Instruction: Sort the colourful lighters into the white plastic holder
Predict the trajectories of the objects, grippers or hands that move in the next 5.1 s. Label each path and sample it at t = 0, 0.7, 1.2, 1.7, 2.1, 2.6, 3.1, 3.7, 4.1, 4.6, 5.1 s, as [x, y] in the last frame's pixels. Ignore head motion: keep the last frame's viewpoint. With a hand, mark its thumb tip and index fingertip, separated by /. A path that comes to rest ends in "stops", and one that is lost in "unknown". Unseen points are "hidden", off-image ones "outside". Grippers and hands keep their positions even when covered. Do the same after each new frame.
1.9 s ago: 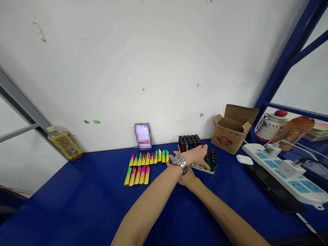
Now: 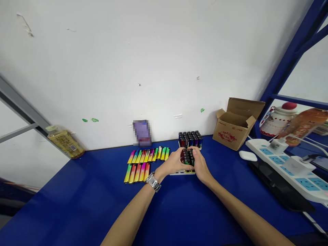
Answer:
white plastic holder: [183, 169] [182, 168] [183, 168] [184, 168] [184, 167] [183, 166] [181, 164] [183, 165] [184, 164] [190, 161] [190, 161]
bunch of rainbow lighters: [186, 157] [183, 157] [186, 157] [186, 156] [185, 156] [177, 154] [143, 146] [174, 158] [175, 158] [151, 181] [158, 179]
pink and gold lighter: hidden hidden hidden hidden hidden hidden [187, 158] [187, 157] [184, 151] [162, 174] [165, 176]
left hand: [195, 169]/[190, 153] [192, 161]/[187, 148] [190, 163]/[188, 154] [191, 159]/[191, 151] [193, 157]/[189, 150] [182, 146]/[178, 144] [148, 140]/[145, 136] [183, 155]/[186, 151] [188, 152]/[186, 149] [166, 171]/[161, 167] [162, 168]/[159, 166]
right hand: [194, 149]/[187, 152] [195, 149]/[188, 151] [195, 149]/[188, 151] [196, 149]/[189, 150] [195, 150]/[189, 150] [194, 150]/[189, 150] [192, 150]/[188, 150] [193, 150]/[188, 150] [195, 149]/[191, 148] [200, 147]/[199, 140] [163, 189]/[163, 176]

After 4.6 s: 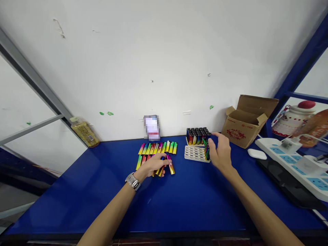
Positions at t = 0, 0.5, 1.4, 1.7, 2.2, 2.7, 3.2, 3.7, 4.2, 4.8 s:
bunch of rainbow lighters: [160, 170] [166, 169] [169, 167] [169, 168] [160, 166] [161, 163] [161, 163] stops
pink and gold lighter: [170, 165] [172, 167] [176, 168] [177, 166] [177, 163] [178, 160] hidden hidden hidden hidden
left hand: [174, 162]/[170, 159] [170, 159]/[167, 158] [164, 156]/[164, 155] [165, 153]/[162, 152] [147, 158]/[146, 150] [150, 155]/[147, 146] [149, 155]/[147, 148] [148, 162]/[148, 152] [154, 171]/[151, 151] [156, 171]/[153, 150]
right hand: [208, 141]/[207, 135] [171, 178]/[172, 166] [170, 176]/[170, 167] [168, 179]/[168, 163] [155, 177]/[157, 157] [157, 171]/[161, 154] [154, 171]/[162, 151] [157, 170]/[163, 148] [158, 175]/[160, 149] [158, 172]/[159, 150]

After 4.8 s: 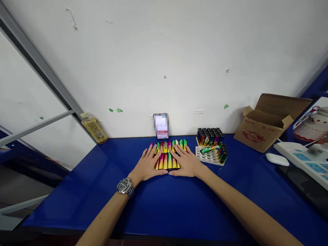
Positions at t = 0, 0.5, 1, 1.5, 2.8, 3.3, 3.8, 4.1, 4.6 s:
bunch of green and rainbow lighters: [222, 154] [222, 154] [222, 154] [223, 151] [168, 187] [163, 186] [168, 184] stops
green and gold lighter: [207, 150] [207, 150] [207, 150] [207, 150] [150, 186] hidden hidden hidden hidden
left hand: [166, 171]/[163, 149] [167, 169]/[163, 148] [200, 152]/[197, 151] [215, 159]/[212, 148] [153, 177]/[153, 179] [152, 184]/[154, 176] [157, 194]/[161, 177] [161, 195]/[166, 178] [160, 199]/[162, 179]
right hand: [169, 173]/[169, 150] [169, 169]/[169, 149] [220, 141]/[219, 136] [218, 150]/[216, 147] [165, 178]/[162, 177] [159, 177]/[159, 168] [167, 175]/[166, 167] [167, 170]/[169, 157] [172, 179]/[172, 165]

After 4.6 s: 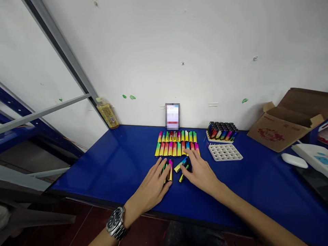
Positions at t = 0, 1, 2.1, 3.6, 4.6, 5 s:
white plastic holder: [225, 152] [225, 152] [225, 152] [222, 152] [193, 168] [193, 168]
bunch of green and rainbow lighters: [179, 169] [170, 168] [170, 167] stops
left hand: [170, 182]/[173, 165] [160, 177]/[166, 164] [175, 180]/[172, 150] [176, 177]/[174, 151] [174, 170]/[173, 149] [152, 133]/[155, 137]
right hand: [182, 165]/[182, 153] [173, 181]/[167, 173] [179, 170]/[178, 151] [216, 152]/[214, 146] [194, 153]/[193, 152] [202, 150]/[203, 150]

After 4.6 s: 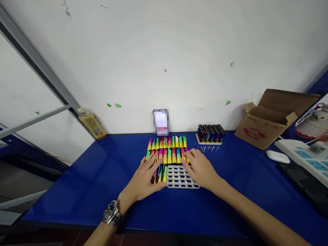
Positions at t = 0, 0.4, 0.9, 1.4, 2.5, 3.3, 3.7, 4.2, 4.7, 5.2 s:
pink and gold lighter: [187, 155] [193, 153] [199, 151] [199, 151] [184, 152] [171, 164] stops
red and gold lighter: [183, 154] [183, 154] [183, 154] [183, 154] [183, 154] [182, 154] [189, 155] [197, 149] [199, 153] [198, 154]
left hand: [164, 180]/[162, 158] [139, 142]/[143, 146] [142, 144]/[146, 150] stops
right hand: [183, 160]/[183, 158] [192, 154]/[193, 155] [196, 141]/[196, 154] [196, 143]/[197, 155] [181, 150]/[182, 151] [177, 153]/[176, 158] [187, 156]/[190, 158] [192, 145]/[194, 146] [197, 146]/[197, 158] [196, 147]/[197, 158]

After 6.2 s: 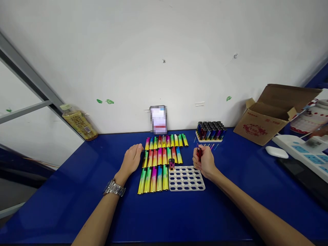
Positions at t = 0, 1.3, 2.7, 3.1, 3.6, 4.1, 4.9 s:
red and gold lighter: [199, 153] [178, 164] stops
blue and gold lighter: [179, 156] [179, 156] [198, 149] [198, 150] [198, 151] [198, 150] [186, 160]
right hand: [198, 145]/[199, 158] [185, 151]/[177, 153] [191, 145]/[200, 156] [190, 148]/[198, 157] [190, 148]/[199, 157] [190, 147]/[199, 157] [183, 159]/[188, 156]

